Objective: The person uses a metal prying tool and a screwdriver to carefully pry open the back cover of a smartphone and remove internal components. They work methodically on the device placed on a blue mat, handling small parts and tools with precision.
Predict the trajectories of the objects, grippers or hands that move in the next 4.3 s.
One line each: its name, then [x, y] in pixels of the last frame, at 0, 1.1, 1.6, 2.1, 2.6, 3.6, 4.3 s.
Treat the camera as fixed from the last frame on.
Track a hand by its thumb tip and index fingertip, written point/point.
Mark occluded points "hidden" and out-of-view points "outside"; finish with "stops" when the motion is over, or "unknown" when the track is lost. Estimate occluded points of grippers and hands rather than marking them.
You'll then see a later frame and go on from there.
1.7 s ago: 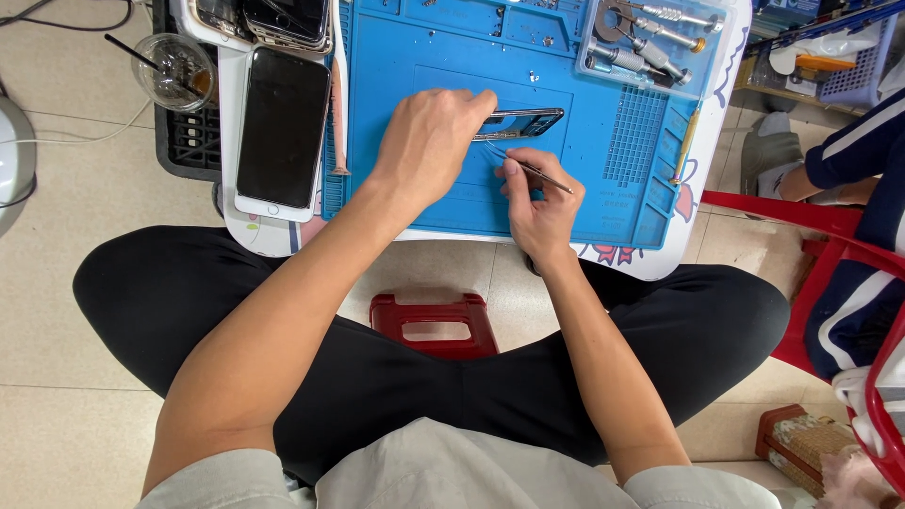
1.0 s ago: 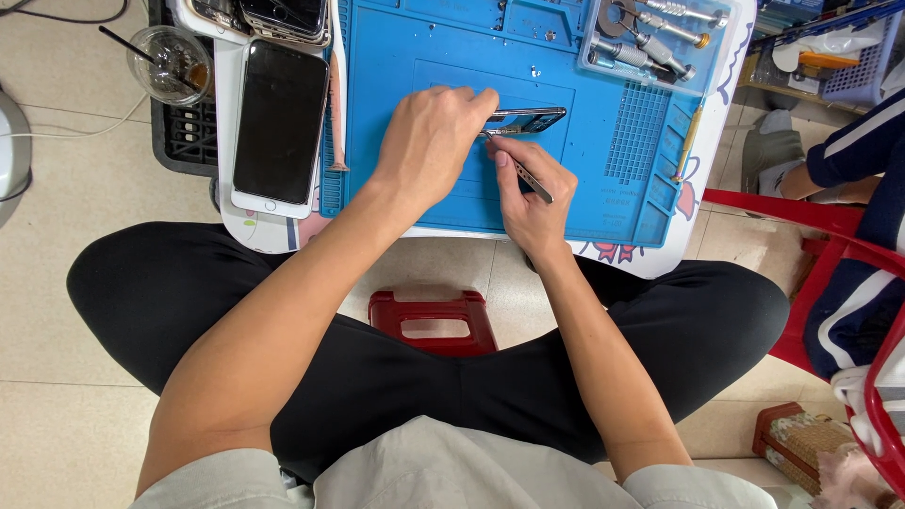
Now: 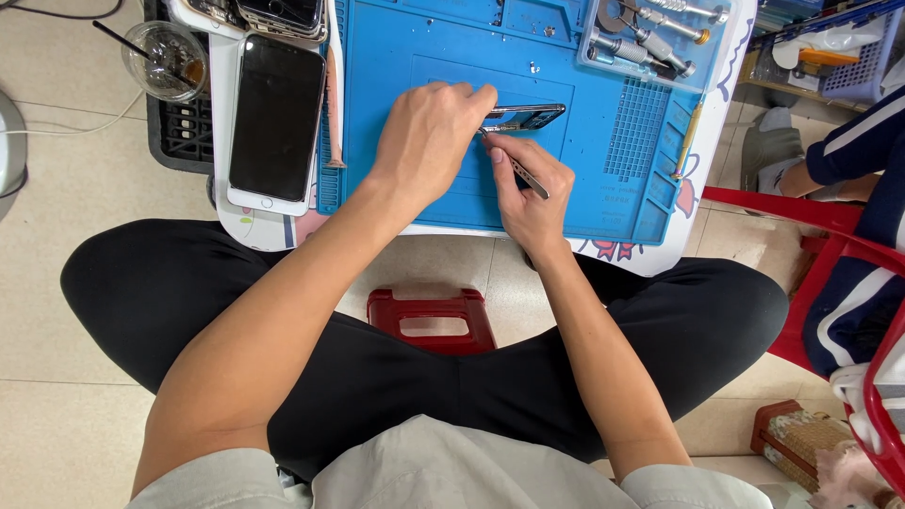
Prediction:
black smartphone housing frame: [502, 119] [501, 119] [501, 119] [510, 121] [516, 130] stops
curved metal tweezers: [518, 167] [518, 170] [556, 185] [644, 186] [639, 182] [623, 171] [623, 171]
silver precision screwdriver: [659, 48] [659, 48] [659, 48] [659, 48] [659, 48] [659, 48] [719, 31]
left hand: [447, 118]/[464, 123] [448, 118]/[465, 121] [441, 121]/[466, 121] [446, 116]/[485, 113] [475, 120]/[505, 115] [457, 124]/[486, 132] [464, 115]/[490, 122]
right hand: [498, 148]/[486, 141] [498, 148]/[486, 143] [523, 161]/[526, 162] [608, 178]/[610, 162] [592, 179]/[593, 170] [679, 45]/[681, 38] [703, 31]/[699, 29]

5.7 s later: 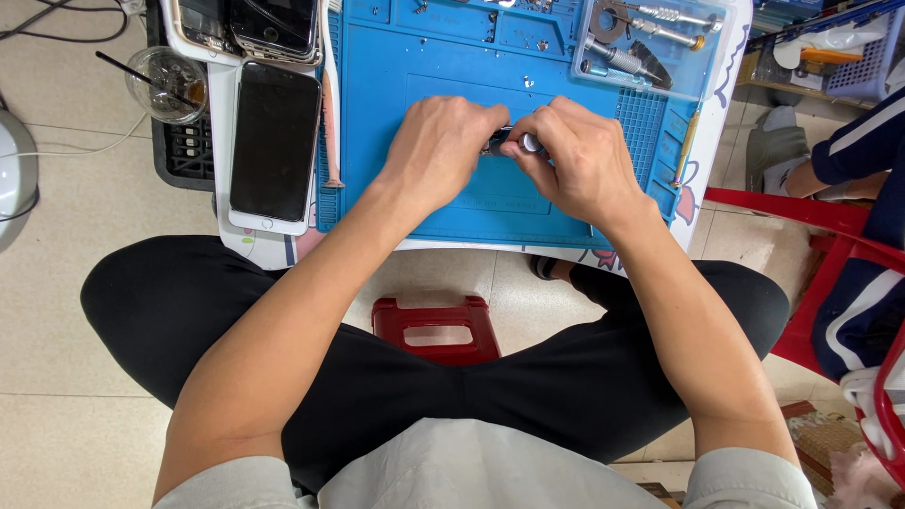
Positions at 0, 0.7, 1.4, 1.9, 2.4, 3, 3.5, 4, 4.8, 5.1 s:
silver precision screwdriver: [525, 143] [526, 140] [508, 105] hidden hidden hidden hidden hidden hidden hidden
left hand: [469, 131]/[494, 122] [464, 131]/[474, 144] [464, 144]/[501, 98] [459, 138]/[504, 81] [464, 151]/[496, 99] [464, 148]/[497, 102] [468, 149]/[487, 115] [466, 145]/[484, 118] stops
right hand: [511, 139]/[516, 139] [505, 139]/[525, 138] [496, 122]/[508, 127] [495, 127]/[496, 127] [517, 123]/[504, 124] [496, 120]/[499, 121] [505, 111]/[507, 122] [491, 114]/[503, 119] [515, 122]/[502, 118] [511, 123]/[503, 120]

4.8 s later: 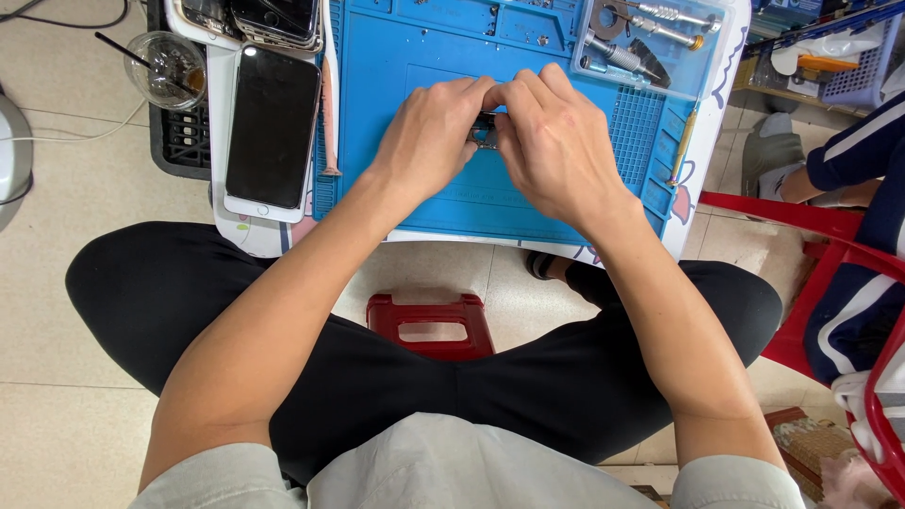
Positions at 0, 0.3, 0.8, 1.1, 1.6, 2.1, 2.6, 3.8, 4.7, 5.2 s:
left hand: [468, 143]/[478, 114] [468, 143]/[478, 114] [468, 141]/[479, 116] [469, 146]/[479, 117] [462, 140]/[471, 117] [456, 129]/[467, 121] [465, 145]/[469, 93] [476, 144]/[476, 86] stops
right hand: [512, 113]/[500, 108] [509, 114]/[501, 110] [495, 106]/[503, 110] [502, 106]/[505, 115] [498, 120]/[516, 121] [489, 110]/[521, 123] [481, 102]/[488, 99] [503, 72]/[497, 51] [503, 80]/[504, 56] [500, 87]/[495, 64]

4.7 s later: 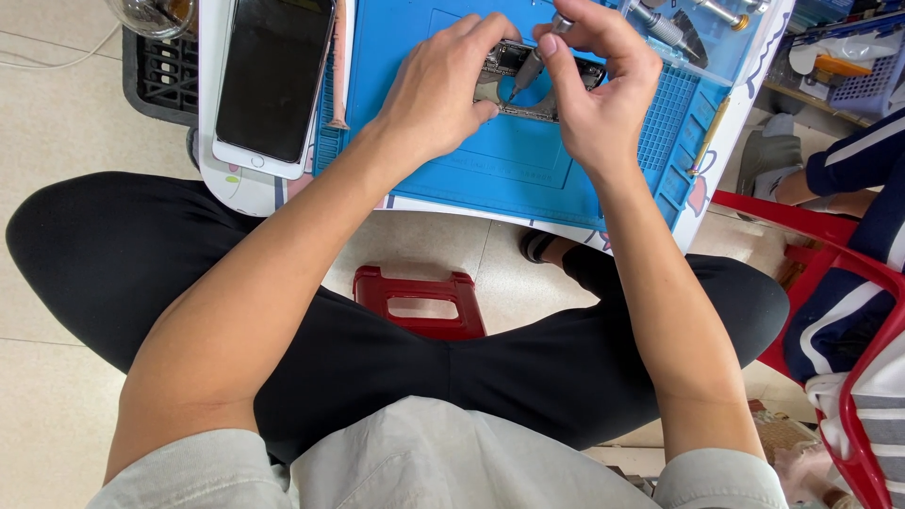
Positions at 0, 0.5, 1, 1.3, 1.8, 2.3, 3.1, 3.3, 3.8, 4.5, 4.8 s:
black smartphone housing frame: [515, 81] [511, 80] [508, 78] [509, 78] [508, 78] [510, 87] [528, 97] stops
curved metal tweezers: [651, 190] [651, 190] [651, 190] [651, 190] [651, 190] [651, 190] [651, 190] [651, 190] [651, 190] [618, 141] [595, 120]
silver precision screwdriver: [532, 64] [528, 66] [525, 61] [524, 64] [523, 62] [530, 75] [747, 7] [721, 6] [692, 21] stops
left hand: [500, 110]/[508, 47] [499, 109]/[514, 44] [502, 110]/[508, 39] [501, 113]/[509, 44] [503, 111]/[509, 46] [497, 114]/[497, 61] [497, 108]/[497, 79] stops
right hand: [548, 35]/[555, 6] [545, 43]/[546, 13] [538, 29]/[547, 10] [525, 27]/[543, 15] [536, 30]/[539, 18] [533, 53]/[545, 27] outside/[802, 6] [756, 2]/[762, 9] [726, 76]/[705, 81] [556, 147]/[553, 133] [542, 126]/[543, 122]

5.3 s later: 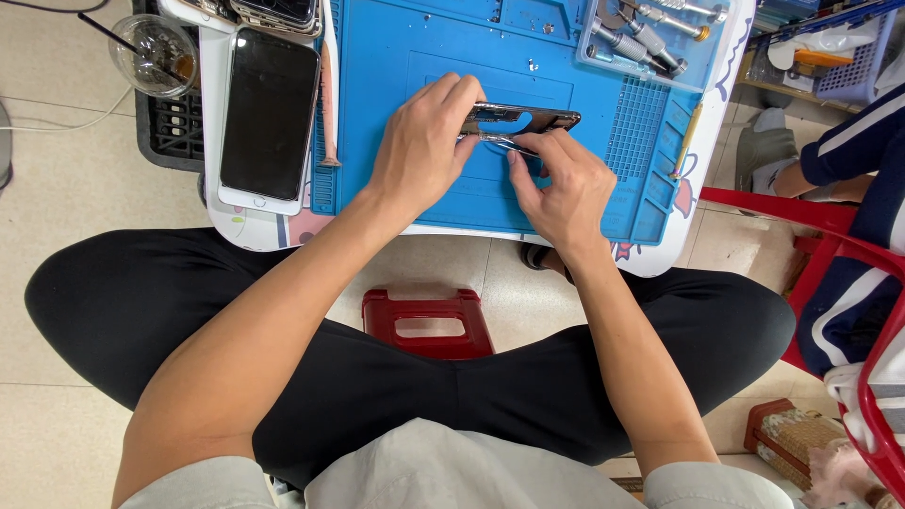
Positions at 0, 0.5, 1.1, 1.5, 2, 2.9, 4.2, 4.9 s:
black smartphone housing frame: [505, 120] [504, 122] [505, 121] [505, 122] [504, 122] [504, 121] [495, 111] [497, 103]
curved metal tweezers: [526, 150] [520, 149] [522, 150] [524, 148] [522, 148] [522, 149] [555, 126] [548, 141]
left hand: [476, 137]/[473, 112] [476, 136]/[473, 111] [474, 137]/[472, 109] [475, 134]/[474, 112] [475, 136]/[473, 111] [473, 135]/[474, 109] [468, 63]/[465, 80] [488, 103]/[477, 80]
right hand: [516, 146]/[516, 142] [514, 144]/[511, 142] [516, 146]/[511, 141] [515, 145]/[513, 139] [514, 146]/[512, 144] [516, 145]/[511, 147] [550, 109]/[540, 100] [537, 124]/[525, 117]

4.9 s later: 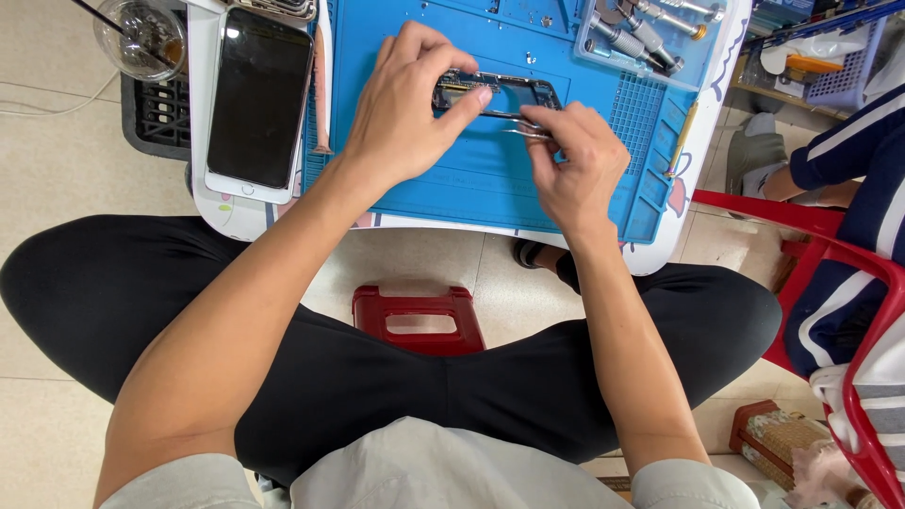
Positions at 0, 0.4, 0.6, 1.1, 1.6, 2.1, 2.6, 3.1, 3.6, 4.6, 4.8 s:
black smartphone housing frame: [495, 95] [496, 94] [499, 92] [484, 107] [483, 108] [482, 108] [481, 107] [490, 114] [497, 138] stops
curved metal tweezers: [546, 134] [550, 135] [544, 153] [560, 126] [555, 110] [543, 125] [582, 127] [605, 139] [566, 179] [518, 188] [520, 188]
left hand: [485, 95]/[475, 71] [487, 115]/[485, 98] [488, 109]/[487, 99] [469, 143]/[487, 79] [456, 143]/[487, 75] [458, 141]/[482, 79] [465, 148]/[483, 61] [463, 135]/[488, 59] [447, 135]/[473, 130] [460, 143]/[480, 131] [461, 144]/[476, 132]
right hand: [535, 118]/[523, 110] [524, 123]/[534, 99] [540, 155]/[540, 150] [565, 134]/[559, 106] [540, 108]/[538, 100] [516, 118]/[510, 122] [549, 117]/[541, 122] [578, 124]/[571, 130] [553, 169]/[553, 170] [501, 166]/[488, 161] [502, 164]/[488, 159]

